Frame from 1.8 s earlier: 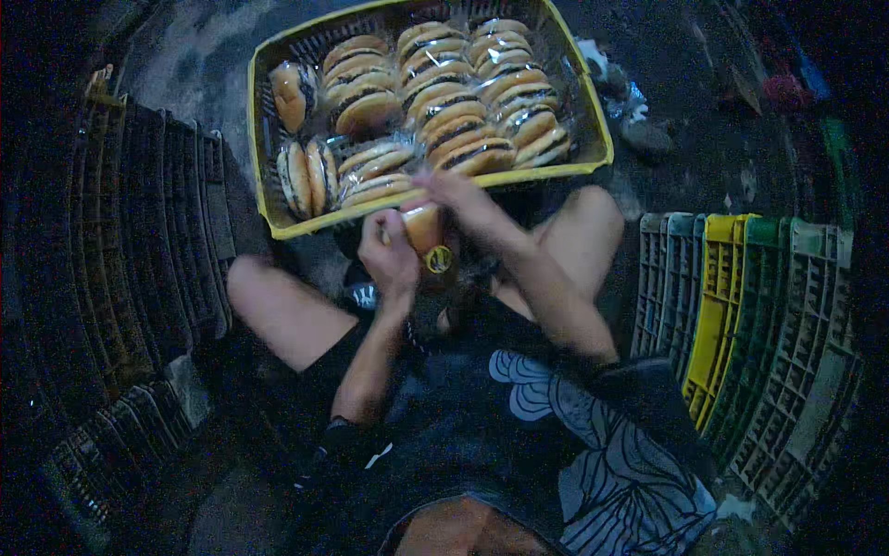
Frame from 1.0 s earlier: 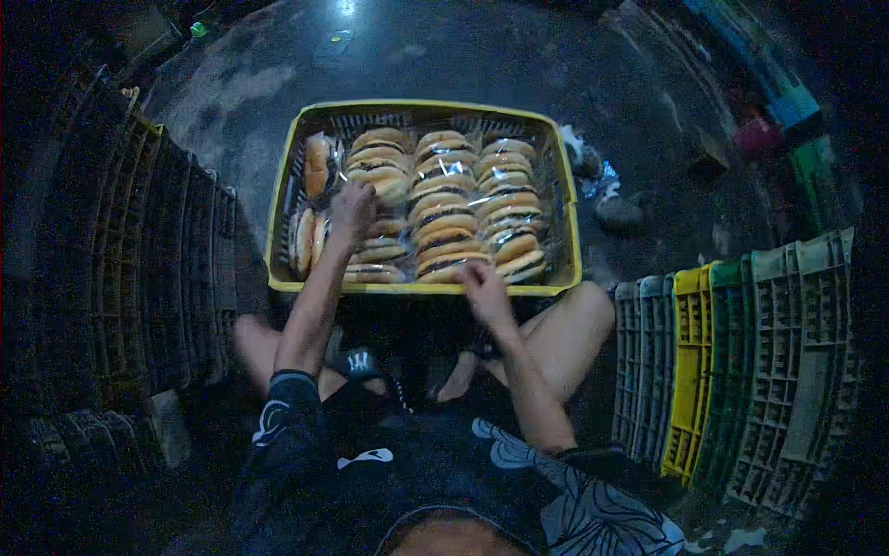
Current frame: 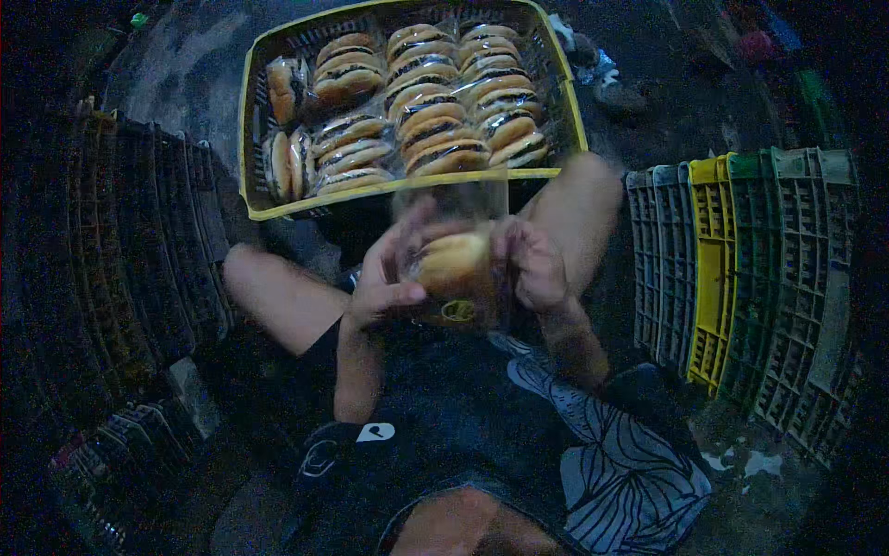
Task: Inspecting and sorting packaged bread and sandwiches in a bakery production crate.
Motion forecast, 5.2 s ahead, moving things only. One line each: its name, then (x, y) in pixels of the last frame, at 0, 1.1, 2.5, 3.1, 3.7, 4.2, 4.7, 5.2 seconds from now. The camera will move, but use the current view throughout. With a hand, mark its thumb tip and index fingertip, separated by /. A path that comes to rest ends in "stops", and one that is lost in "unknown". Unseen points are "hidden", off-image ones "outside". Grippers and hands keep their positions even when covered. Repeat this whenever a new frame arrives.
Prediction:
bagged filled bun: (454, 278) (466, 306) (397, 292) (436, 255) (361, 98) (352, 102) (344, 106) (344, 106)
bagged filled bun: (347, 83) (347, 83) (347, 83) (347, 83) (347, 83) (397, 104) (492, 263) (449, 292)
left hand: (422, 282)/(420, 204) (433, 270)/(415, 238) (384, 392)/(374, 358) (414, 247)/(402, 214) (359, 83)/(355, 70) (376, 106)/(371, 78) (440, 302)/(420, 227) (446, 307)/(440, 249)
right hand: (507, 243)/(500, 254) (442, 263)/(433, 238) (576, 271)/(581, 275) (413, 220)/(413, 210) (417, 170)/(428, 141) (465, 106)/(459, 96) (519, 235)/(511, 235) (473, 274)/(463, 254)

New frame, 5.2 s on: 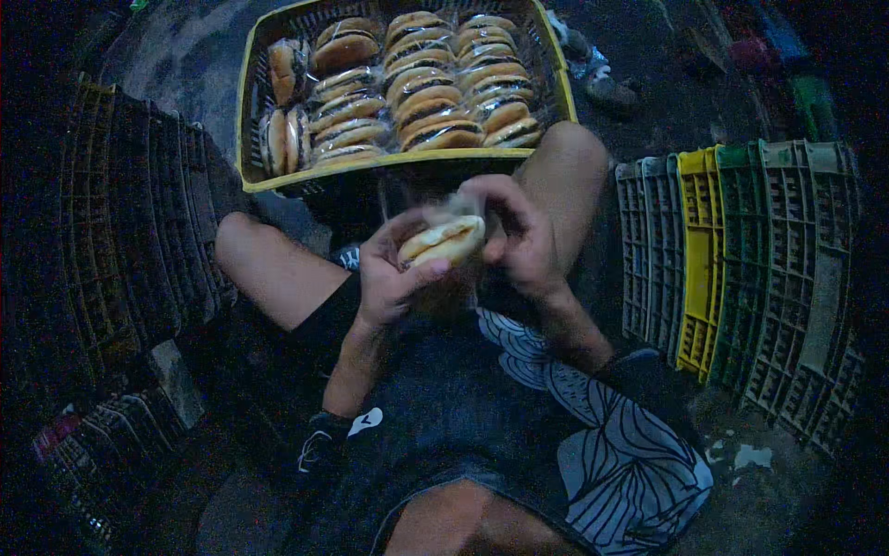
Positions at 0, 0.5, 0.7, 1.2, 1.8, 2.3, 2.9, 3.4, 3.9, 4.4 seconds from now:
bagged filled bun: (443, 261) (464, 289) (458, 283) (482, 256) (424, 242) (480, 220) (372, 129) (342, 67) stops
bagged filled bun: (344, 53) (344, 53) (344, 53) (344, 53) (344, 53) (344, 53) (344, 53) (346, 47) (431, 121) (442, 263)
left hand: (443, 267)/(437, 213) (439, 242)/(422, 216) (428, 239)/(421, 228) (486, 252)/(482, 237) (394, 199)/(410, 196) (463, 211)/(446, 187) (335, 70)/(346, 81) (347, 44)/(352, 22) (396, 169)/(364, 130) (423, 257)/(425, 187)
right hand: (471, 234)/(460, 216) (451, 222)/(453, 209) (444, 238)/(442, 216) (501, 257)/(510, 222) (582, 269)/(589, 268) (507, 188)/(488, 173) (395, 138)/(404, 126) (424, 114)/(450, 81) (473, 136)/(455, 121) (502, 207)/(489, 227)

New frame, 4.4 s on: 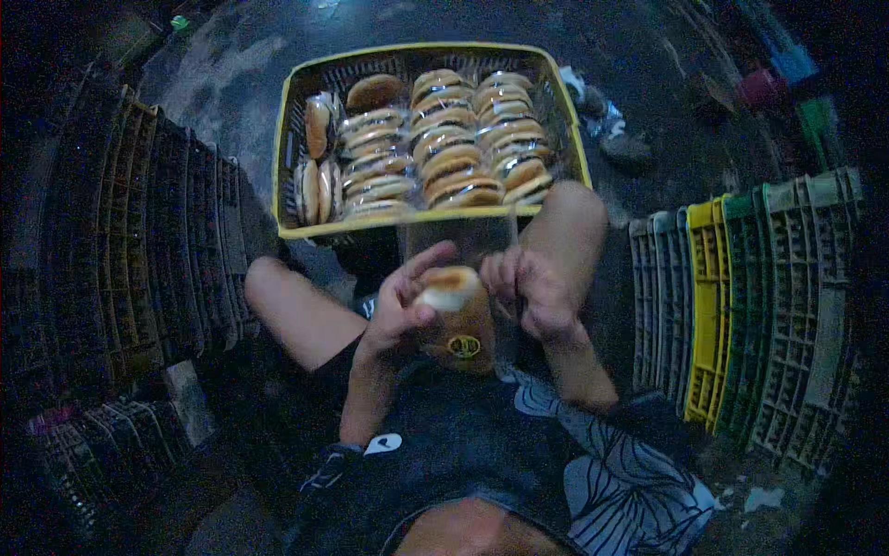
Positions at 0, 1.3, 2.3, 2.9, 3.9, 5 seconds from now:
bagged filled bun: (456, 317) (442, 334) (464, 266) (441, 226) (374, 109) (374, 109)
bagged filled bun: (375, 93) (375, 93) (375, 93) (375, 93) (397, 74) (475, 319)
left hand: (438, 311)/(444, 248) (441, 304)/(446, 313) (437, 239)/(435, 234) (442, 180)/(433, 178) (373, 84)/(372, 77) (465, 301)/(454, 252)
right hand: (510, 270)/(498, 286) (453, 325)/(454, 304) (594, 288)/(594, 290) (434, 180)/(428, 186) (489, 135)/(483, 135) (499, 266)/(489, 256)

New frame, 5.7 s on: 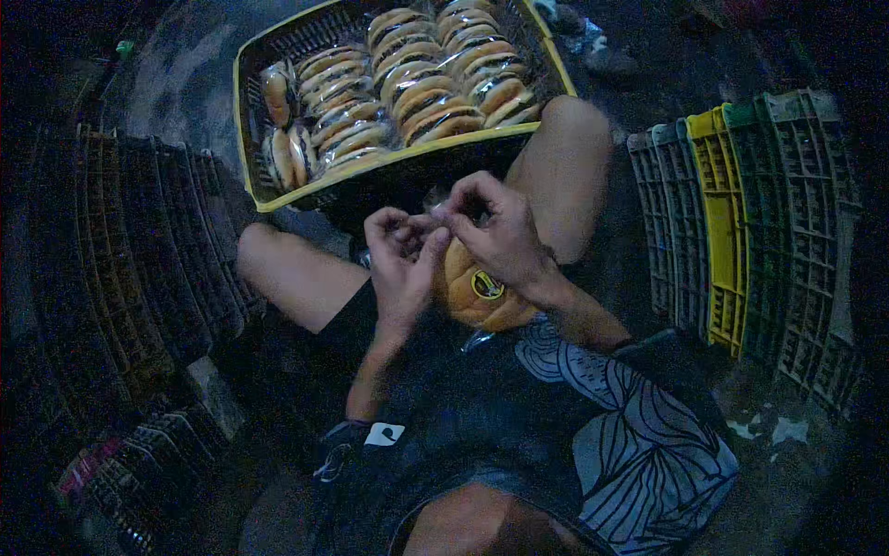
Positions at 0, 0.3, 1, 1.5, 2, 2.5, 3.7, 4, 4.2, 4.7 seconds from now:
bagged filled bun: (483, 282) (455, 273) (501, 244) (474, 230) (478, 221) (444, 215) (340, 36) stops
bagged filled bun: (443, 125) (443, 125) (443, 125) (443, 125) (443, 125) (443, 125) (460, 172) (500, 218) (479, 258) (492, 271)
left hand: (440, 232)/(430, 216) (428, 241)/(422, 229) (502, 227)/(495, 215) (474, 230)/(458, 196) (490, 222)/(470, 204) (427, 171)/(407, 156) (412, 196)/(390, 132) (466, 256)/(437, 179) (457, 250)/(447, 175) (464, 203)/(468, 201)
right hand: (450, 204)/(453, 198) (450, 244)/(437, 225) (535, 218)/(540, 184) (554, 201)/(560, 194) (542, 200)/(526, 198) (428, 151)/(422, 148) (514, 179)/(503, 145) (539, 182)/(529, 191) (527, 192)/(516, 203) (485, 197)/(478, 177)

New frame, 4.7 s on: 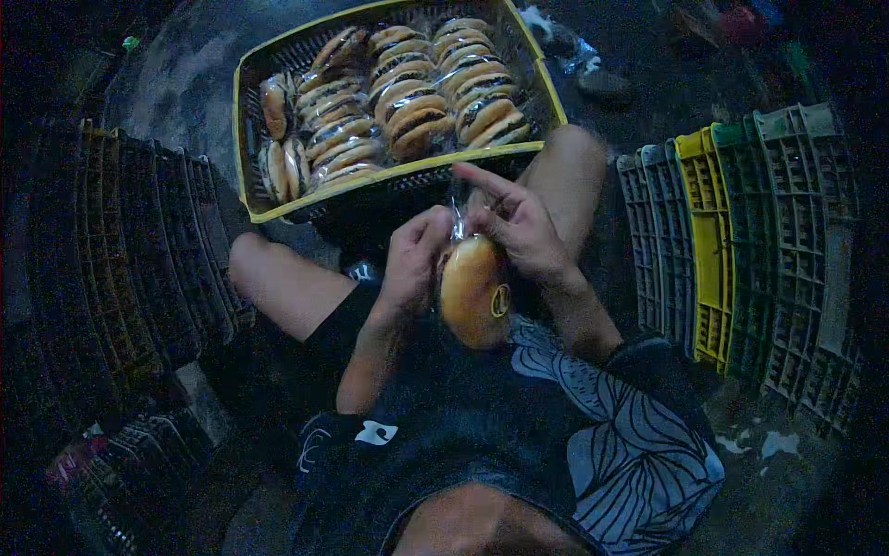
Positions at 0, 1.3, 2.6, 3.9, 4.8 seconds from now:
bagged filled bun: (475, 289) (531, 243) (414, 165) (434, 150) (434, 150)
bagged filled bun: (421, 135) (421, 135) (421, 135) (453, 269) (453, 294)
left hand: (450, 224)/(454, 222) (494, 203)/(498, 204) (380, 142)/(362, 131) (416, 255)/(421, 207) (416, 239)/(398, 211)
right hand: (469, 218)/(463, 199) (569, 230)/(584, 218) (424, 177)/(429, 161) (474, 218)/(463, 219) (429, 234)/(426, 217)

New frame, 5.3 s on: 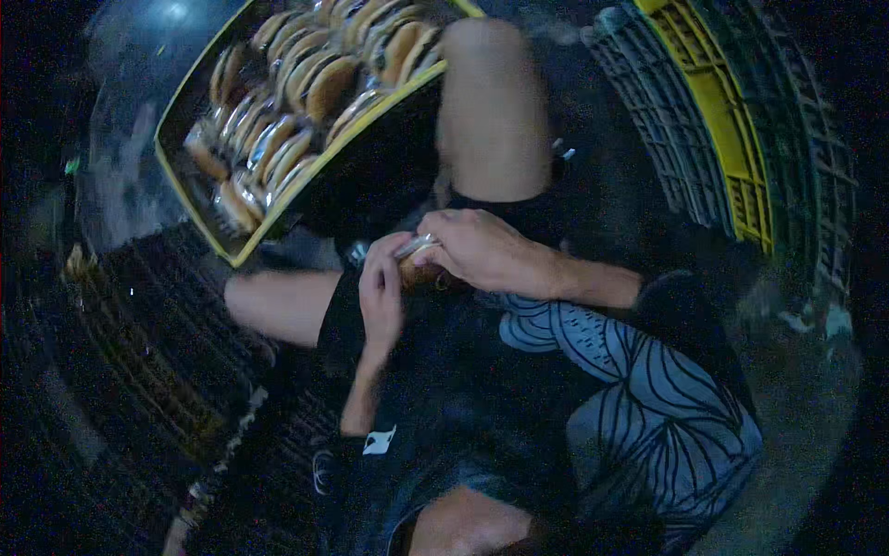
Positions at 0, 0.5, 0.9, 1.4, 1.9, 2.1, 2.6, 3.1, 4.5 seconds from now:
bagged filled bun: (424, 264) (433, 200) (391, 183) (375, 172) (344, 112) (331, 122) (337, 102) stops
bagged filled bun: (331, 88) (331, 88) (331, 88) (331, 88) (331, 88) (326, 98) (382, 136) (424, 245) (433, 251)
left hand: (397, 248)/(405, 239) (348, 197)/(371, 185) (326, 194)/(336, 181) (301, 192)/(301, 177) (354, 103)/(323, 90) (357, 113)/(332, 107) (328, 196)/(295, 163) (340, 273)/(338, 214) (400, 242)/(410, 237)
right hand: (420, 261)/(420, 233) (542, 136)/(547, 127) (579, 140)/(580, 141) (319, 148)/(321, 147) (304, 73)/(292, 62) (327, 73)/(314, 65) (354, 134)/(354, 120) (390, 194)/(390, 207) (420, 259)/(416, 225)

